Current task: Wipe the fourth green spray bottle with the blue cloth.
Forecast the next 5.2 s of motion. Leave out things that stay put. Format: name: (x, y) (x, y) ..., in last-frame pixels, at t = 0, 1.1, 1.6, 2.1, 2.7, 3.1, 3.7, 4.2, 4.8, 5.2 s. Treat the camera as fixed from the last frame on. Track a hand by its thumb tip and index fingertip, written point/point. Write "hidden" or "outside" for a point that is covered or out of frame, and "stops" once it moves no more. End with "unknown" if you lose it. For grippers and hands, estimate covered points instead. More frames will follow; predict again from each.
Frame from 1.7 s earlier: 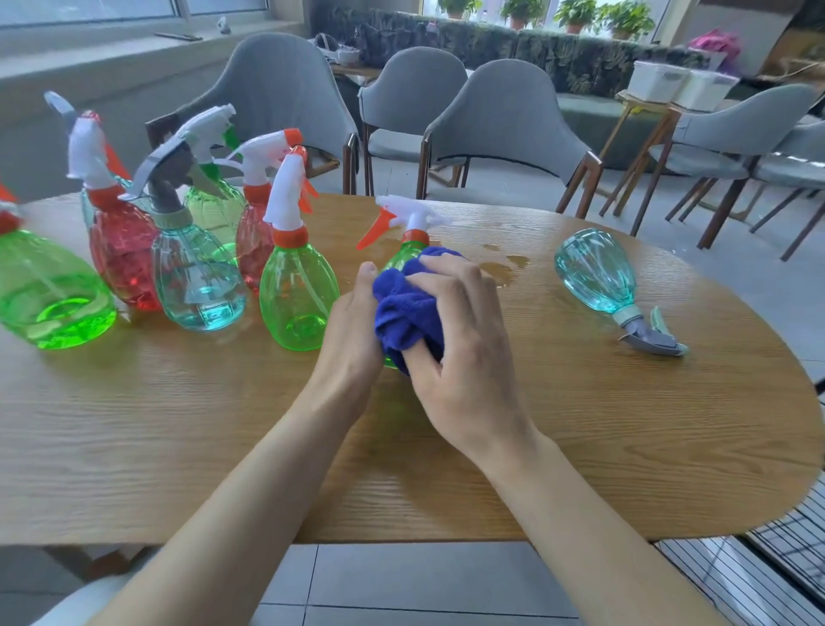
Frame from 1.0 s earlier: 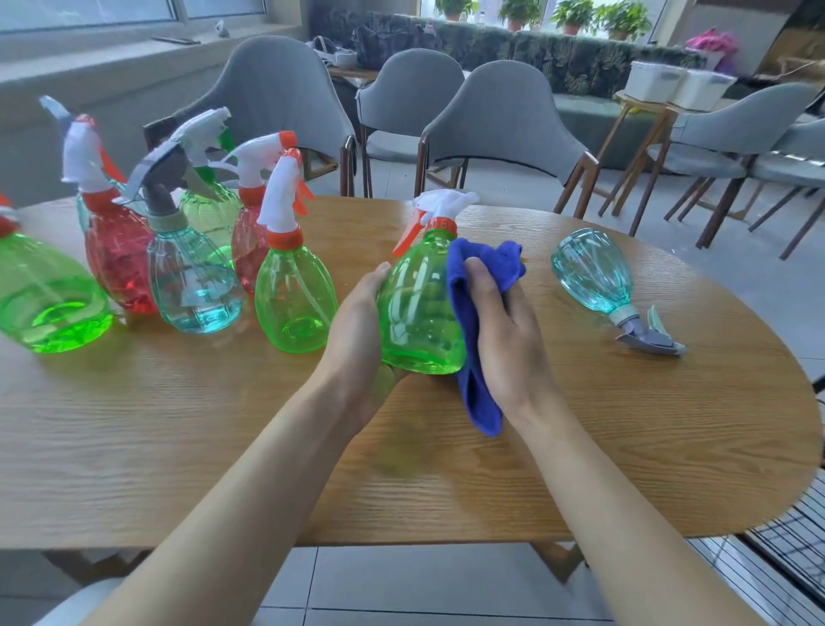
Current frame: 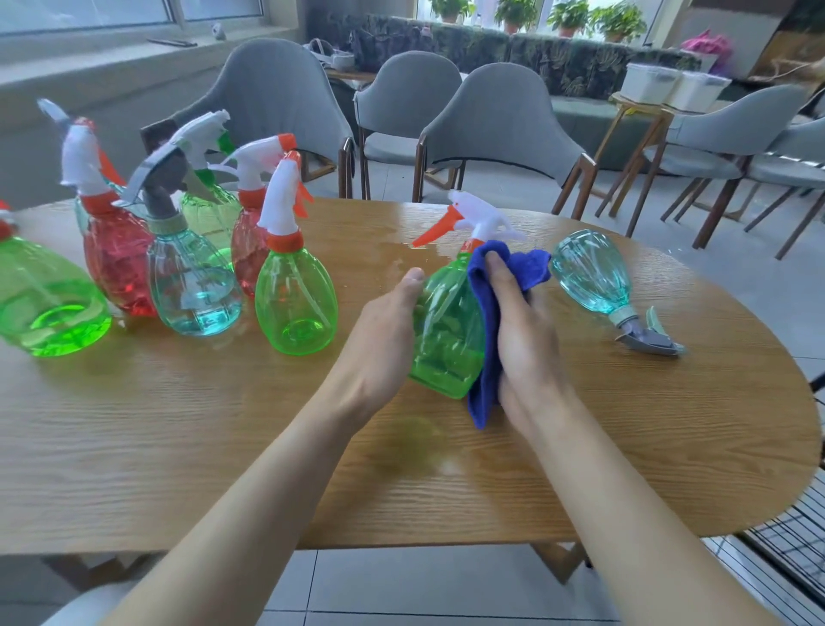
green spray bottle with white and orange trigger: (452, 320) (450, 315) (444, 311) (405, 290) (390, 262) (422, 286) (444, 307) (453, 311) stops
blue cloth: (491, 316) (480, 322) (478, 321) (447, 345) (448, 334) (461, 325) (484, 328) (489, 324) (487, 332) (486, 334)
left hand: (421, 255)/(450, 290) (448, 277)/(440, 287) (423, 263)/(440, 289) (367, 242)/(384, 240) (390, 239)/(386, 247) (417, 254)/(424, 271) (462, 283)/(450, 277) (474, 295)/(459, 283) (481, 323)/(455, 271) (479, 317)/(460, 275)
right hand: (484, 261)/(464, 264) (467, 261)/(453, 278) (464, 260)/(453, 271) (425, 284)/(418, 297) (428, 298)/(441, 299) (451, 275)/(436, 282) (481, 253)/(461, 262) (490, 246)/(467, 265) (476, 268)/(471, 273) (488, 261)/(473, 264)

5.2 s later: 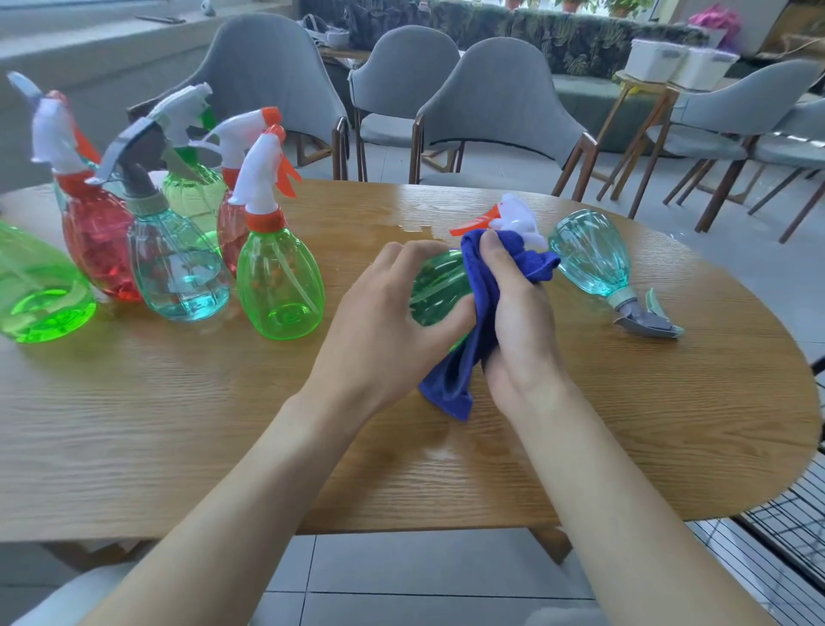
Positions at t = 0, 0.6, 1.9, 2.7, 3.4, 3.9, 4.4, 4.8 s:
green spray bottle with white and orange trigger: (445, 292) (439, 312) (416, 285) (429, 302) (436, 306) (420, 284) (404, 275) (443, 308)
blue cloth: (480, 316) (488, 315) (469, 321) (481, 324) (488, 324) (461, 320) (432, 314) (470, 306)
left hand: (471, 298)/(452, 255) (437, 266)/(450, 278) (397, 244)/(438, 257) (416, 254)/(438, 256) (417, 256)/(433, 254) (380, 234)/(396, 248) (371, 228)/(393, 265) (435, 258)/(440, 279)
right hand: (481, 240)/(466, 243) (481, 239)/(453, 258) (452, 245)/(426, 256) (487, 234)/(442, 260) (493, 235)/(438, 261) (442, 257)/(428, 268) (417, 266)/(415, 278) (461, 243)/(447, 264)

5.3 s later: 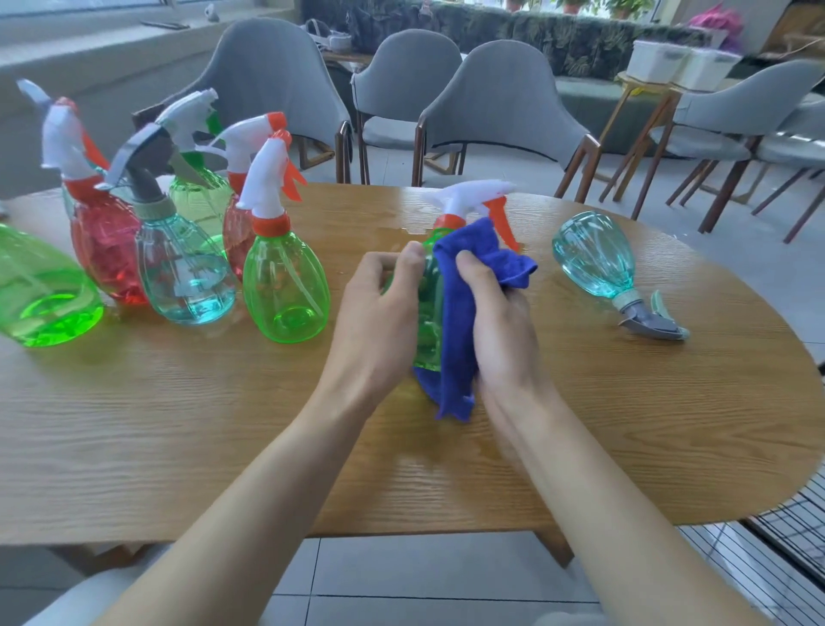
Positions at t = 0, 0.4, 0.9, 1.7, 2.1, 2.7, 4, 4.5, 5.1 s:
green spray bottle with white and orange trigger: (433, 292) (431, 296) (394, 283) (390, 277) (382, 281) (388, 277) (419, 258) (438, 286) (453, 290)
blue cloth: (464, 310) (459, 311) (432, 322) (434, 311) (436, 311) (445, 304) (449, 297) (471, 304) (484, 305)
left hand: (410, 242)/(424, 264) (415, 240)/(424, 263) (368, 253)/(412, 269) (365, 262)/(411, 269) (358, 261)/(392, 246) (370, 253)/(403, 244) (408, 233)/(405, 230) (438, 260)/(429, 245) (458, 274)/(450, 250)
right hand: (454, 255)/(432, 273) (452, 252)/(430, 279) (423, 270)/(415, 274) (388, 335)/(427, 255) (398, 333)/(418, 247) (412, 306)/(432, 241) (435, 267)/(417, 253) (458, 258)/(434, 265) (482, 245)/(457, 263)

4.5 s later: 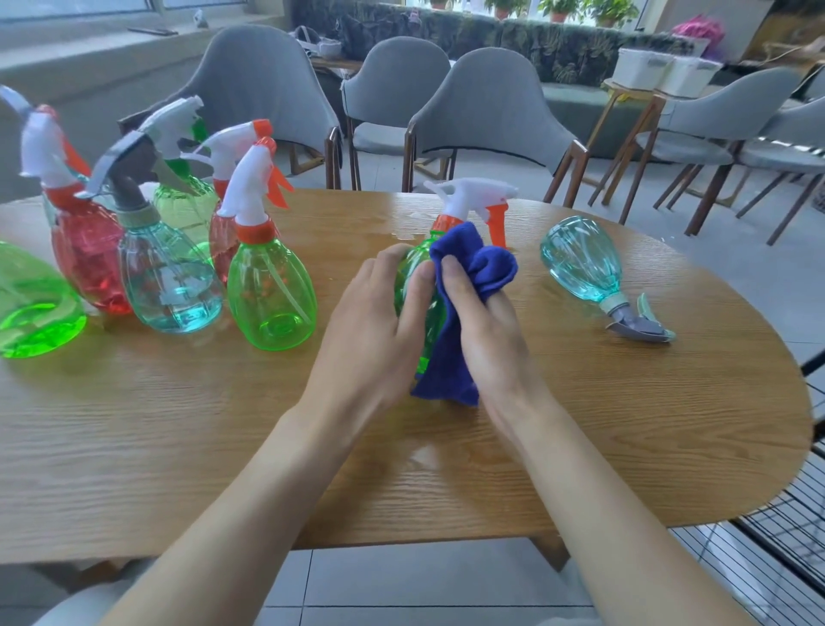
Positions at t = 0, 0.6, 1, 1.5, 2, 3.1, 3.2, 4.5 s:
green spray bottle with white and orange trigger: (425, 292) (440, 296) (448, 314) (450, 316) (444, 294) (458, 300) (457, 307) (443, 350)
blue cloth: (458, 310) (471, 310) (500, 315) (505, 320) (474, 313) (491, 313) (490, 308) (499, 313)
left hand: (424, 266)/(416, 251) (444, 280)/(437, 256) (425, 257)/(454, 267) (428, 262)/(461, 291) (461, 283)/(440, 244) (472, 301)/(470, 272) (490, 314)/(473, 264) (469, 297)/(477, 318)
right hand: (444, 264)/(421, 271) (468, 251)/(443, 269) (482, 251)/(440, 255) (474, 245)/(457, 266) (469, 248)/(443, 271) (499, 249)/(484, 264) (477, 254)/(465, 272) (501, 257)/(478, 267)

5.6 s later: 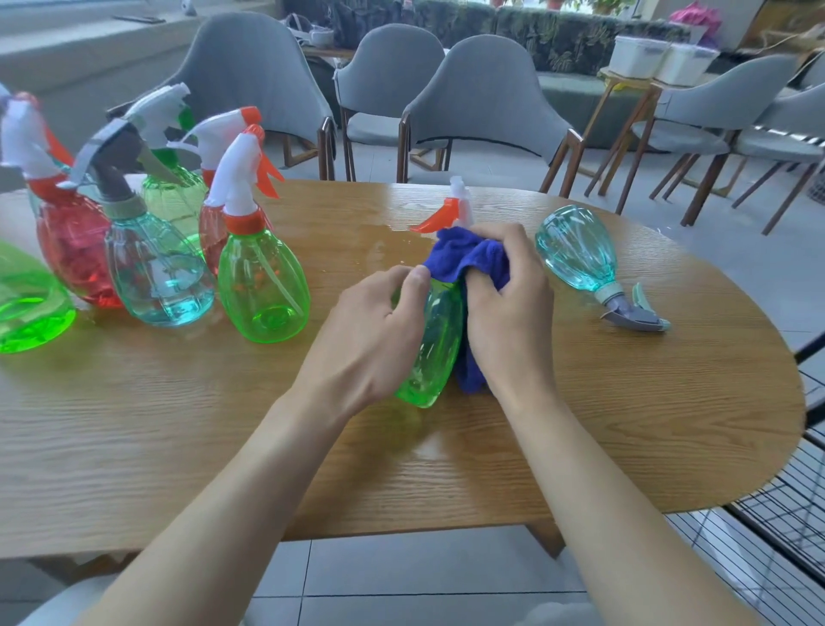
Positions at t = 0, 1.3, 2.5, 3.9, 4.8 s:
green spray bottle with white and orange trigger: (433, 325) (430, 343) (422, 331) (394, 324) (423, 336)
blue cloth: (469, 284) (489, 304) (485, 312) (452, 293) (473, 320)
left hand: (415, 262)/(420, 314) (430, 279)/(448, 308) (426, 284)/(441, 322) (438, 269)/(442, 247) (463, 318)/(468, 297)
right hand: (467, 265)/(462, 238) (468, 253)/(477, 246) (467, 255)/(460, 258) (452, 248)/(444, 238) (498, 230)/(491, 259)

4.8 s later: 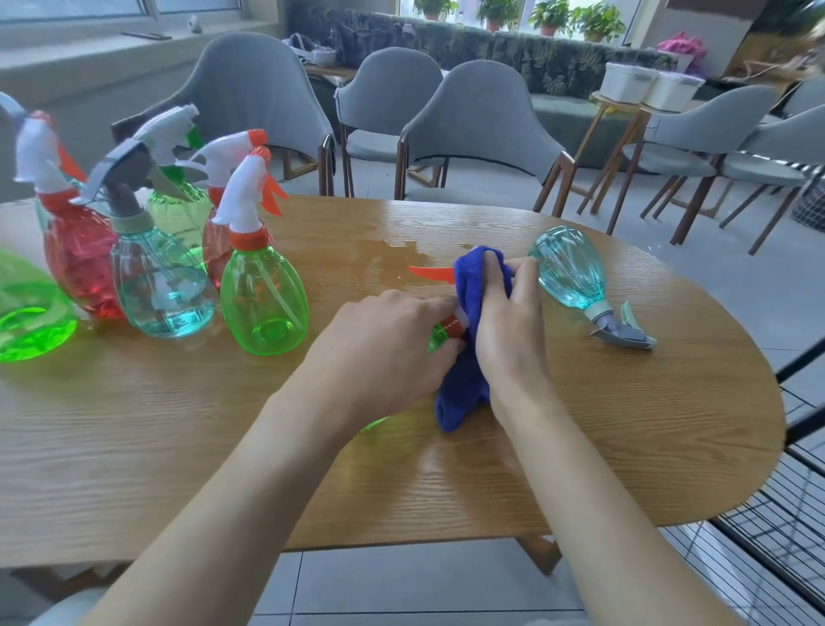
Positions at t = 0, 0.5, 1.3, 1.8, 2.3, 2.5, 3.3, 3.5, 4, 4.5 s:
green spray bottle with white and orange trigger: (419, 351) (402, 349) (385, 339) (381, 334) (379, 327) (373, 336) (364, 334) (364, 333) (361, 334) (351, 334)
blue cloth: (468, 336) (458, 337) (454, 355) (455, 348) (483, 314) (457, 328) (452, 331) (455, 333) (442, 332) (424, 316)
left hand: (458, 334)/(463, 314) (450, 337)/(456, 318) (435, 311)/(429, 277) (434, 311)/(430, 274) (432, 329)/(436, 292) (432, 344)/(428, 331) (415, 349)/(419, 334) (416, 341)/(425, 323) (409, 336)/(414, 327) (380, 346)/(390, 341)
right hand: (492, 251)/(485, 278) (477, 248)/(479, 284) (460, 277)/(445, 288) (464, 266)/(440, 263) (521, 230)/(482, 266) (461, 264)/(454, 283) (456, 279)/(443, 275) (443, 289)/(436, 274) (434, 277)/(439, 270) (428, 282)/(427, 271)

